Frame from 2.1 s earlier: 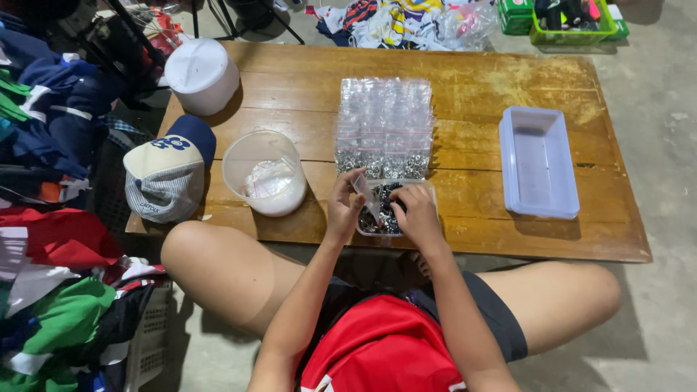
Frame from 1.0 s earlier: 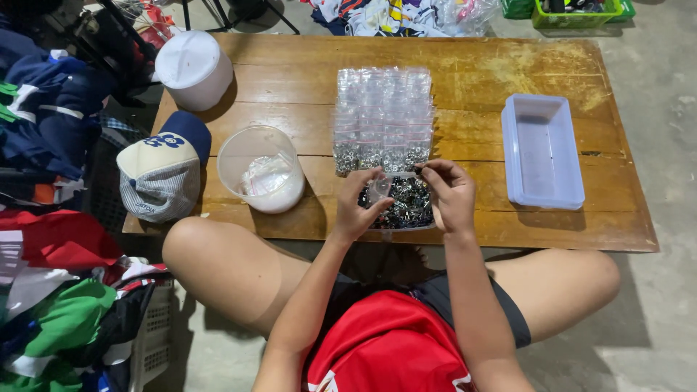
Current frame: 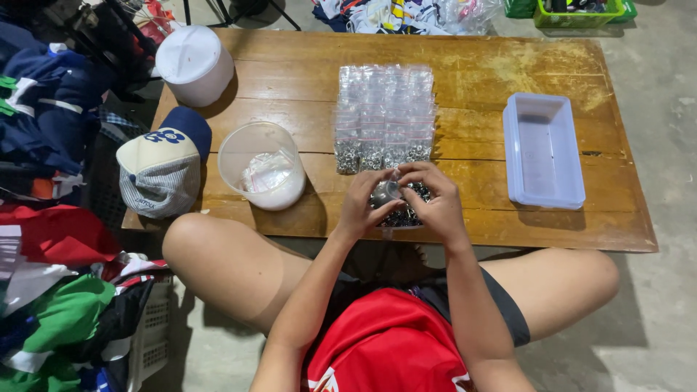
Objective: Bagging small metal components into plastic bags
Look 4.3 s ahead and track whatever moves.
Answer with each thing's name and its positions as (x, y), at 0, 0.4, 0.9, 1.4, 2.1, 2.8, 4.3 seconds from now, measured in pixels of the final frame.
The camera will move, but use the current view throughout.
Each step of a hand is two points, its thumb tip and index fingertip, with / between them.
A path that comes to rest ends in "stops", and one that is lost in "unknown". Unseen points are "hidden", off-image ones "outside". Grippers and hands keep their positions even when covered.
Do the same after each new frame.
small clear zip bag: (386, 193) (387, 183) (368, 182) (366, 182) (359, 173) (374, 179) (394, 192)
left hand: (403, 203)/(394, 170) (394, 195)/(388, 164) (343, 165)/(371, 152) (379, 185)/(375, 170) (336, 168)/(362, 153) (368, 180)/(381, 163) (405, 204)/(397, 172)
right hand: (400, 187)/(398, 182) (409, 178)/(405, 167) (380, 201)/(381, 201) (402, 201)/(405, 183) (402, 194)/(402, 188) (409, 192)/(409, 186) (405, 178)/(402, 172)

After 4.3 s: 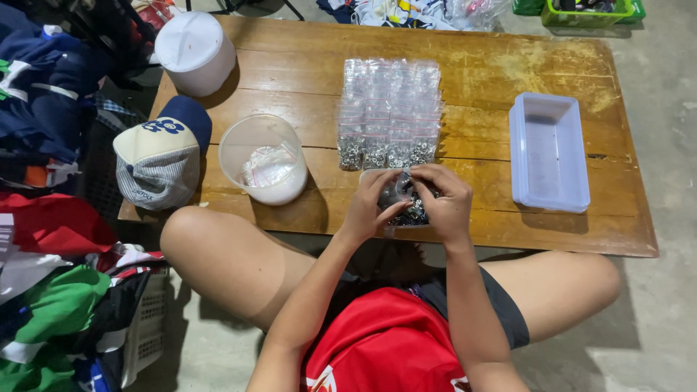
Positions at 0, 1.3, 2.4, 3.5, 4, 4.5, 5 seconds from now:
small clear zip bag: (399, 191) (376, 178) (370, 177) (372, 180) (371, 184) (368, 185) (367, 180)
small metal component: hidden hidden hidden (419, 187) (400, 191) (406, 195) (408, 193)
left hand: (409, 203)/(402, 170) (373, 180)/(384, 160) (381, 191)/(365, 145) (391, 194)/(380, 158) (394, 198)/(386, 167) (391, 192)/(382, 167) (389, 184)/(380, 163)
right hand: (412, 177)/(409, 171) (418, 182)/(413, 175) (406, 195)/(407, 188) (424, 181)/(427, 174) (405, 189)/(408, 183) (415, 191)/(412, 181) (411, 194)/(413, 175)

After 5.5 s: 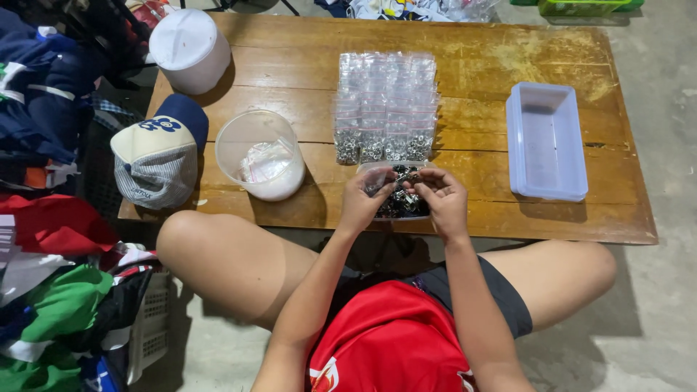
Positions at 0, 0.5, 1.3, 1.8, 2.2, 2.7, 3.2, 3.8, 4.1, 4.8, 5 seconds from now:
small clear zip bag: (375, 181) (380, 185) (383, 182) (384, 184) (393, 191) (396, 188) (396, 192) (380, 186) (390, 177) (361, 174) (366, 174)
small metal component: (408, 185) (403, 188) (419, 182) (424, 176) (424, 180) (415, 184) hidden hidden hidden hidden hidden
left hand: (398, 186)/(393, 168) (399, 187)/(395, 169) (389, 178)/(394, 156) (405, 194)/(395, 161) (414, 203)/(404, 169) (415, 205)/(400, 165) (411, 203)/(403, 169) (361, 174)/(379, 154) (390, 185)/(386, 157) (359, 171)/(364, 156) (353, 172)/(367, 153)
right hand: (416, 185)/(421, 171) (410, 192)/(410, 179) (422, 188)/(425, 176) (428, 186)/(432, 173) (428, 188)/(432, 176) (418, 188)/(419, 177) (410, 186)/(403, 176) (388, 208)/(395, 172) (397, 196)/(406, 169) (391, 191)/(393, 178) (394, 193)/(394, 185)

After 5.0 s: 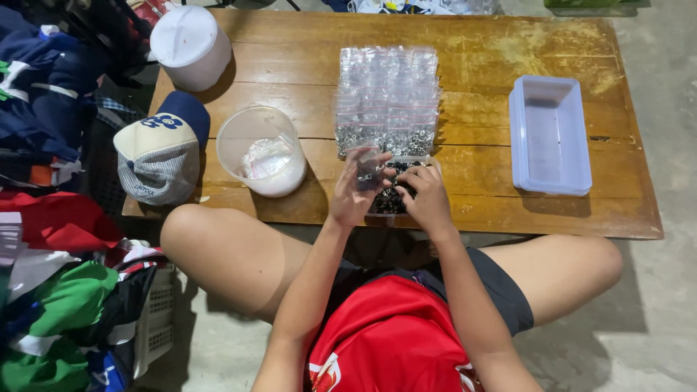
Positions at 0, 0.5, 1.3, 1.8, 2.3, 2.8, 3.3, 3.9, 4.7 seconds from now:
small clear zip bag: (367, 169) (376, 168) (382, 170) (387, 172) (389, 181) (384, 168) (375, 174) (370, 162) (373, 169)
left hand: (354, 167)/(368, 148) (361, 166)/(380, 149) (392, 178)/(383, 150) (396, 183)/(384, 149) (397, 188)/(389, 154) (388, 178)/(377, 146) (363, 166)/(368, 140) (384, 178)/(374, 156) (362, 169)/(377, 152)
right hand: (395, 188)/(395, 180) (395, 188)/(396, 174) (399, 181)/(397, 179) (411, 163)/(410, 159) (395, 166)/(395, 161) (413, 163)/(404, 159) (386, 195)/(388, 179) (393, 198)/(397, 167) (408, 177)/(406, 174)

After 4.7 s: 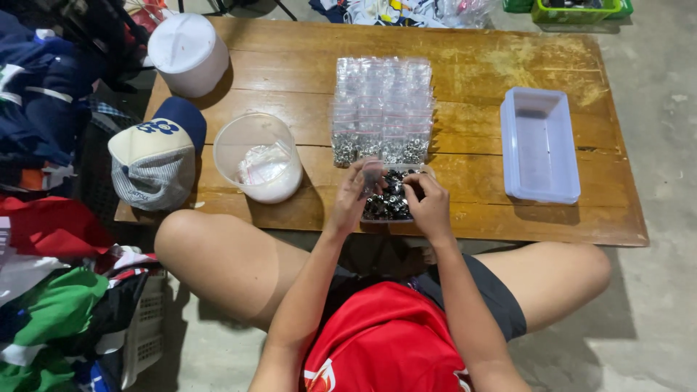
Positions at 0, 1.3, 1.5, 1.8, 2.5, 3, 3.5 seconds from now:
small clear zip bag: (370, 176) (388, 186) (383, 185) (374, 192) (377, 191) (377, 191) (394, 184)
left hand: (360, 176)/(374, 160) (399, 197)/(391, 167) (394, 191)/(383, 167) (388, 182)/(373, 164) (387, 184)/(383, 173) (389, 187)/(385, 183) (395, 193)/(389, 192)
right hand: (404, 185)/(402, 182) (401, 179)/(399, 171) (409, 186)/(403, 172) (381, 213)/(380, 183) (386, 206)/(391, 182) (386, 205)/(388, 190) (394, 202)/(402, 189)

